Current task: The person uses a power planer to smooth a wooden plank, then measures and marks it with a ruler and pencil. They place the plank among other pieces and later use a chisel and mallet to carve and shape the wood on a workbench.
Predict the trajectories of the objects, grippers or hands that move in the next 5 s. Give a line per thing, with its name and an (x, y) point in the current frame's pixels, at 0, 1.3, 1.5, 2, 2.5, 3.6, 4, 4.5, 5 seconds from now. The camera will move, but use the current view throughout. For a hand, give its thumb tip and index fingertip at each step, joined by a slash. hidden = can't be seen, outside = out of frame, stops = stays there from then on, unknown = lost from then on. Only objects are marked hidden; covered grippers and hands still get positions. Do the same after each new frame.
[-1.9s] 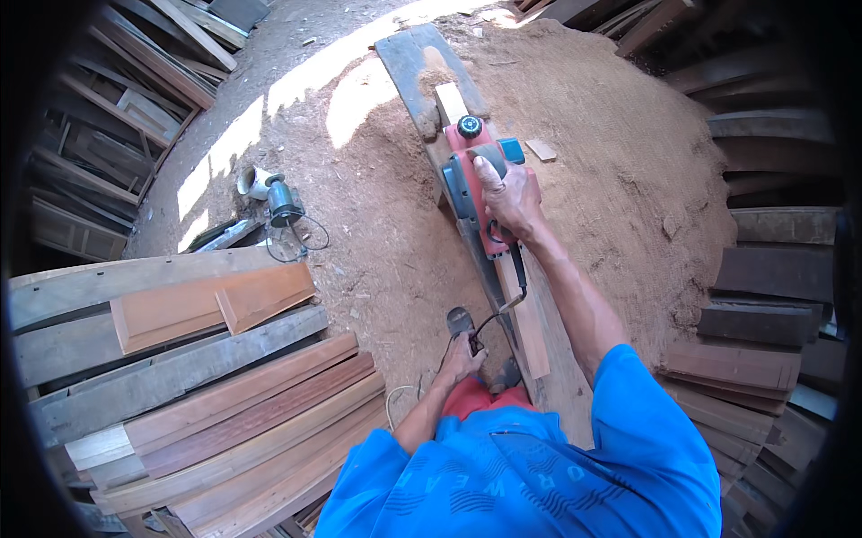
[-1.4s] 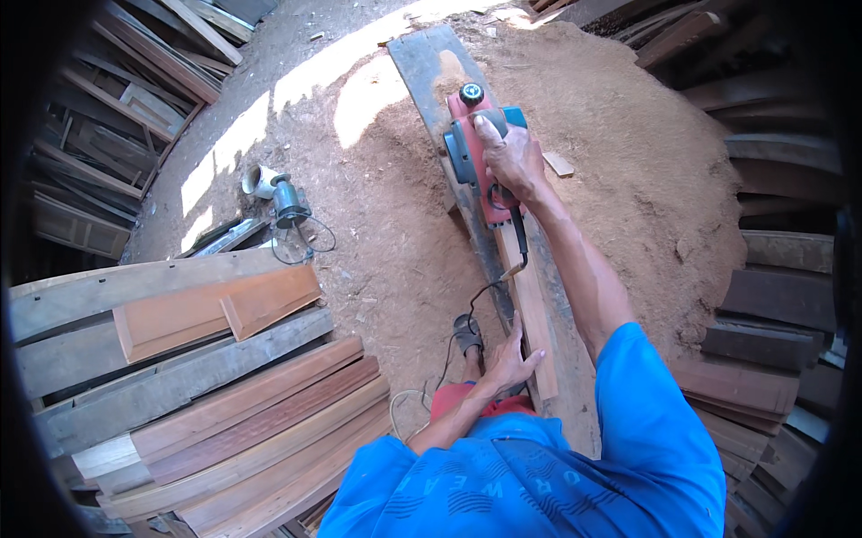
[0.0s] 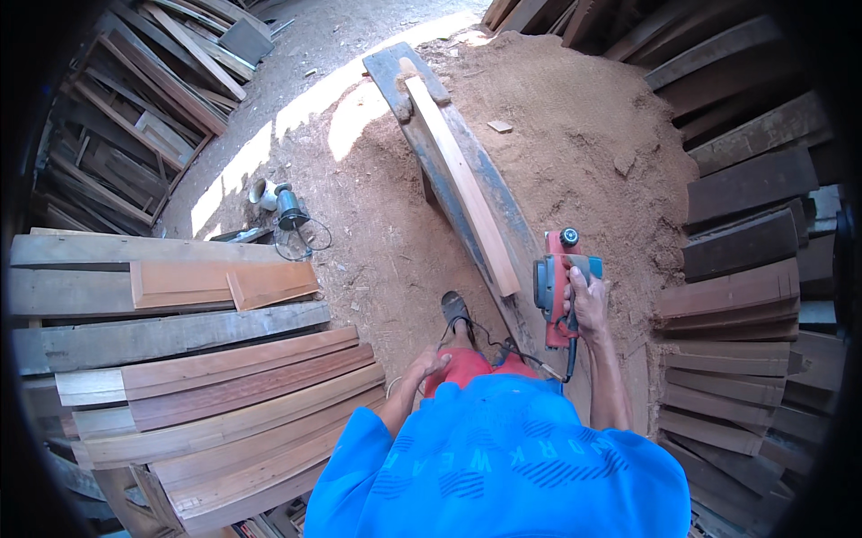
red electric planer: (564, 285) (336, 304) (323, 295) (339, 284) (343, 277) (341, 310) (341, 310) hidden hidden
light wooden plank: (465, 182) (465, 182) (465, 182) (465, 182) (465, 182) (465, 182) (465, 182) (465, 182) (481, 188)
left hand: (449, 359)/(439, 343) (365, 383)/(365, 382) (384, 377)/(387, 380) (419, 344)/(422, 355) (440, 312)/(436, 325) (427, 356)/(429, 357) (442, 403)/(450, 411) (503, 230)/(551, 217) (460, 184)/(489, 184)
right hand: (574, 269)/(565, 276) (337, 277)/(347, 285) (319, 261)/(323, 275) (334, 267)/(343, 272) (332, 259)/(337, 266) (360, 309)/(365, 303) (330, 354)/(330, 347) (368, 372)/(366, 365) (417, 388)/(415, 383)

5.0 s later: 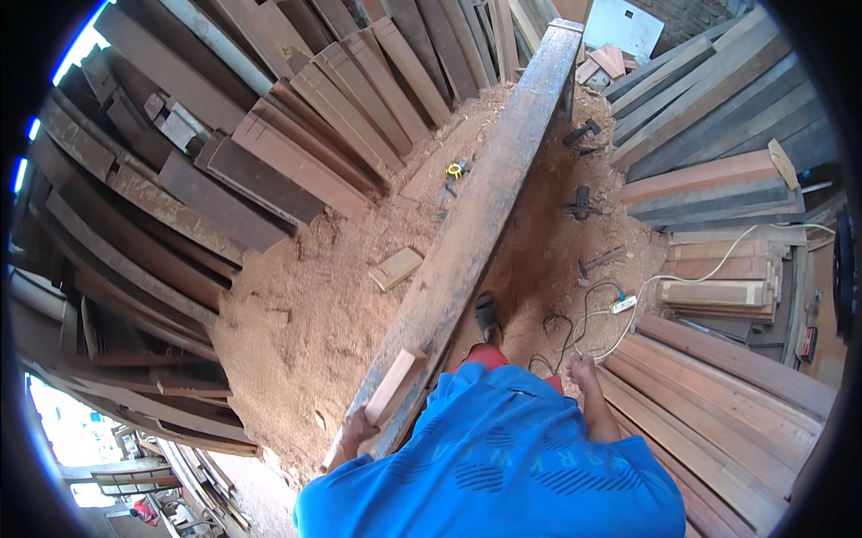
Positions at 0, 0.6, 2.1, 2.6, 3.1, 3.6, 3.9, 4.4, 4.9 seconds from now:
light wooden plank: (370, 414) (367, 427) (443, 304) (441, 305) (428, 283) (428, 263) (435, 240) stops
metal try square: (444, 199) (444, 199) (444, 199) (441, 199) (407, 124) (465, 178) (446, 213) (437, 207) (439, 204)
black pencil: hidden (457, 198) (457, 198) (445, 221) (440, 125) (503, 196) (480, 234) (484, 228) (483, 223)
left hand: (378, 431)/(365, 408) (386, 435)/(377, 415) (456, 294)/(438, 279) (457, 292)/(440, 280) (459, 294)/(437, 280) (452, 287)/(431, 264) (468, 272)/(445, 238) (465, 270)/(463, 239) (468, 266)/(463, 238)
right hand: (570, 353)/(569, 356) (524, 246)/(526, 254) (473, 216)/(475, 214) (460, 240)/(468, 235) (445, 147)/(453, 149) (502, 224)/(504, 222) (478, 258)/(482, 261) (470, 250)/(474, 254) (468, 249)/(472, 253)

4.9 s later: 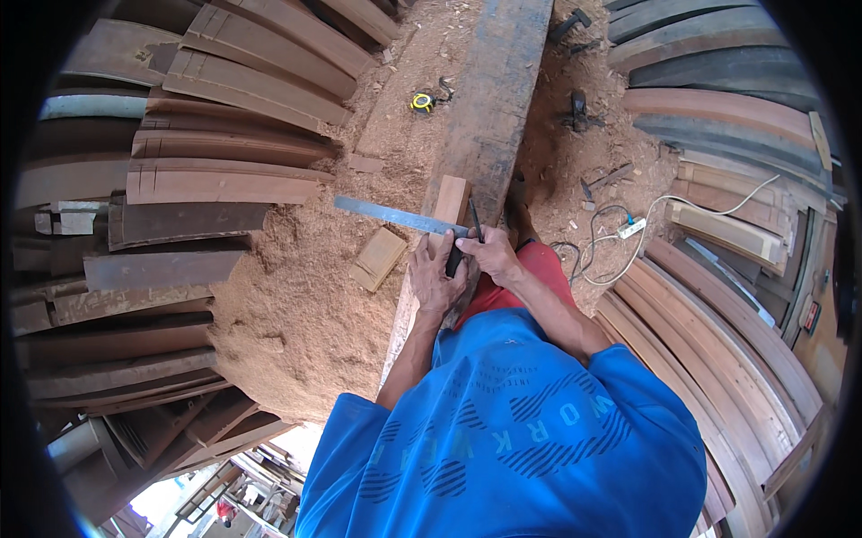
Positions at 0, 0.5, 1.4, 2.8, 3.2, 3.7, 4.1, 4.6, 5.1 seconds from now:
light wooden plank: (422, 276) (422, 276) (420, 278) (420, 281) (421, 279) (426, 305) stops
black pencil: (475, 219) (476, 220) (503, 182) (483, 230) hidden hidden hidden (479, 196) (459, 210)
left hand: (462, 262)/(451, 230) (462, 261)/(450, 229) (464, 263)/(453, 230) (466, 263)/(453, 231) (463, 264)/(452, 242) (480, 269)/(437, 234) (469, 266)/(457, 236) stops
right hand: (459, 242)/(465, 242) (459, 243)/(466, 242) (495, 196)/(491, 200) (475, 230)/(485, 232) (457, 255)/(461, 258) (472, 250)/(481, 257) (466, 242)/(473, 246) (469, 193)/(469, 195) (454, 216)/(449, 208)

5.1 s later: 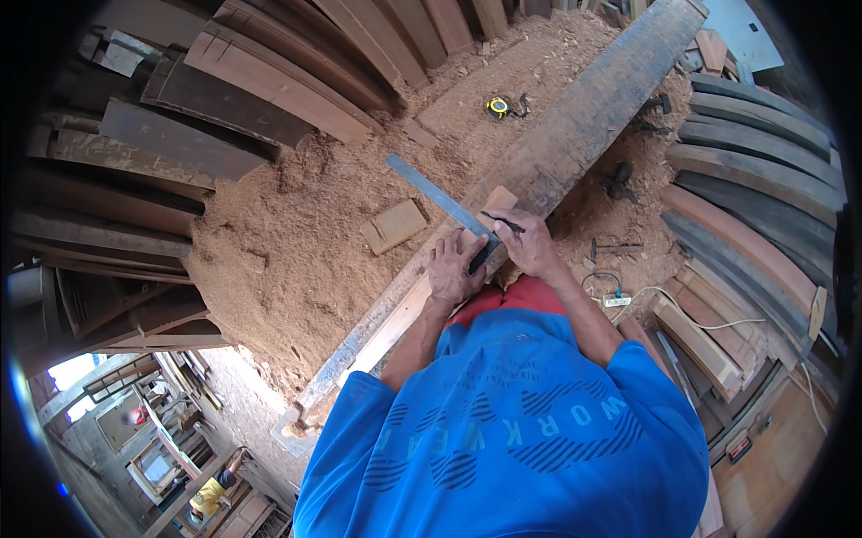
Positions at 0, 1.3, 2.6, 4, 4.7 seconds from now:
light wooden plank: (424, 289) (428, 296) (369, 202) (465, 253) (454, 262)
metal try square: (447, 203) (489, 152) (582, 145) (486, 211) (504, 210)
black pencil: (502, 222) (539, 173) (607, 206) (529, 217) hidden
left hand: (481, 270)/(486, 239) (384, 325)/(405, 329) (343, 171)/(354, 169) (460, 225)/(461, 204) (499, 249)/(505, 211)
right hand: (498, 225)/(494, 216) (525, 175)/(527, 192) (608, 179)/(599, 194) (523, 219)/(524, 215) (516, 223)/(518, 204)

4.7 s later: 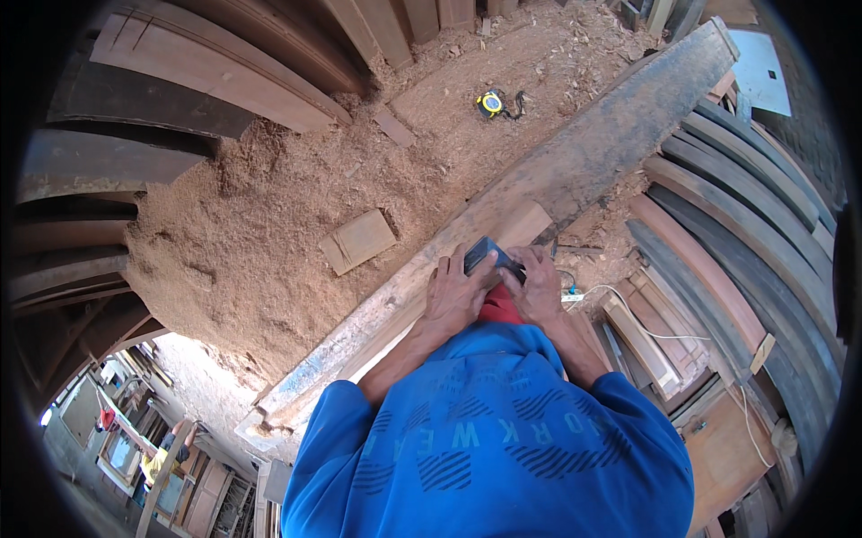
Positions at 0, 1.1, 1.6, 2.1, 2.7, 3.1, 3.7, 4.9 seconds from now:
light wooden plank: (431, 299) (429, 298) (429, 297) (427, 296) (426, 295) (421, 301) (416, 316) (410, 301)
metal try square: (494, 254) (494, 248) (496, 247) (511, 259) (514, 259) (512, 269) (339, 183) (300, 209)
black pencil: hidden hidden hidden (551, 257) (543, 270) (536, 245) (467, 192) hidden
left hand: (482, 291)/(495, 255) (482, 286)/(503, 246) (483, 284)/(502, 248) (483, 287)/(501, 249) (481, 286)/(499, 248) (480, 283)/(484, 244) (331, 224)/(316, 220) (375, 325)/(377, 300)
right hand: (507, 272)/(512, 252) (510, 264)/(512, 249) (509, 266)/(512, 250) (547, 253)/(547, 241) (542, 267)/(537, 264) (543, 241)/(537, 242) (462, 183)/(479, 187) (492, 276)/(488, 274)

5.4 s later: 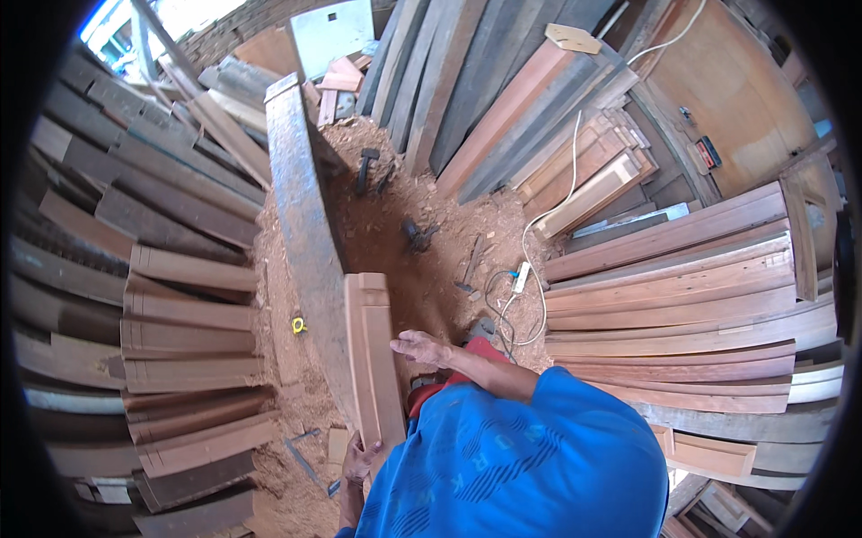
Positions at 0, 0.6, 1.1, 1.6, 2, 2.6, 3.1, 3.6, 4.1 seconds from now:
light wooden plank: (376, 390) (461, 294) (498, 230) (495, 222) (501, 215) (519, 166) (541, 152) (552, 152) (613, 156)
left hand: (381, 442)/(377, 429) (413, 331)/(409, 331) (440, 246)/(424, 257) (452, 230)/(432, 236) (442, 223)/(430, 232) (454, 187)/(444, 201) (479, 175)/(471, 189) (485, 177)/(476, 179) (475, 200)/(465, 203)
right hand: (393, 341)/(396, 345) (501, 260)/(481, 268) (540, 221)/(525, 222) (558, 240)/(548, 239) (543, 221)/(539, 222) (544, 160)/(541, 163) (570, 135)/(564, 140) (577, 125)/(581, 129) (600, 163)/(614, 167)

